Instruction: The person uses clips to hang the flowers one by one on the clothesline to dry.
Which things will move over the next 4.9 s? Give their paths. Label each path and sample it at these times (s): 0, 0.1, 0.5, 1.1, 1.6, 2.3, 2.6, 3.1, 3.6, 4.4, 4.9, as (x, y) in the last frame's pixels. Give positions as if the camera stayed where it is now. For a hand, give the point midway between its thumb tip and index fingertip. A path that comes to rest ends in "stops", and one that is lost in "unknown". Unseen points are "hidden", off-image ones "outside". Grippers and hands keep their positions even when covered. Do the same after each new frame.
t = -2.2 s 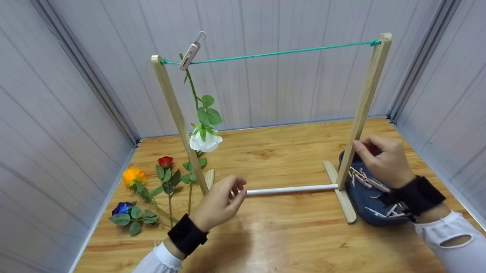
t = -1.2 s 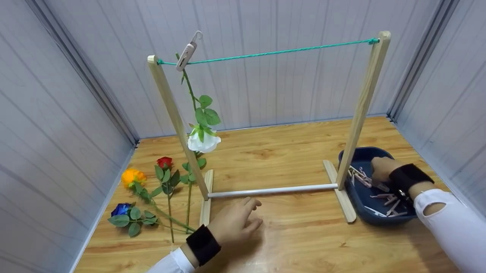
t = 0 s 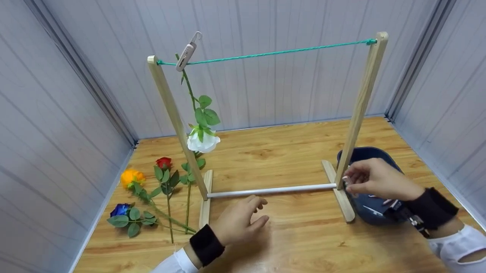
beige clothes clip: (347, 180) (339, 183) (312, 196) (289, 213) (288, 211) (283, 216) (284, 217) (284, 217) (291, 216) (293, 220) (293, 221)
left hand: (265, 209) (266, 208) (274, 207) (285, 212) (283, 214) (278, 216) (278, 218) (263, 215) (227, 214) (176, 223) (174, 220)
right hand: (343, 184) (335, 186) (308, 196) (289, 210) (286, 208) (283, 214) (282, 216) (287, 216) (295, 218) (296, 221) (297, 222)

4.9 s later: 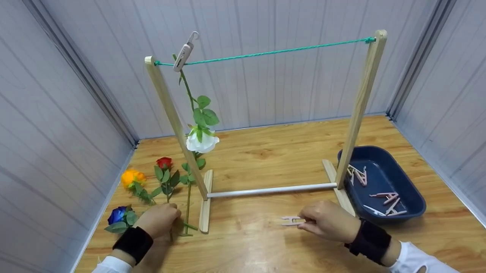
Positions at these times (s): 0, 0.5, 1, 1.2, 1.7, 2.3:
orange rose: (144, 193) (148, 191) (148, 188) (150, 187) (174, 204) hidden
left hand: (174, 220) (174, 205) (175, 186) (175, 184) (181, 167) unknown

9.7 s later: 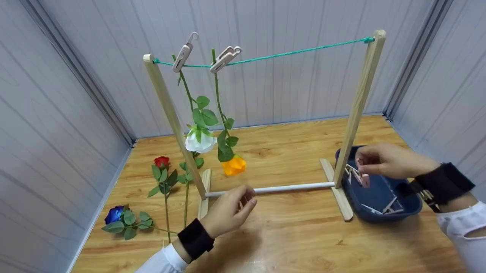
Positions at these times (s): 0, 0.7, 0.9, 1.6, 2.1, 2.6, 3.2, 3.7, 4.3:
pink clothes clip: (363, 177) (303, 190) (297, 192) (284, 196) (276, 208) (273, 215) (278, 211) (281, 210) (282, 211)
left hand: (254, 197) (281, 194) (284, 198) (279, 203) (270, 211) (260, 217) (207, 211) (170, 228) (173, 227)
right hand: (356, 170) (302, 183) (295, 185) (285, 184) (276, 206) (276, 215) (282, 211) (286, 211) (287, 212)

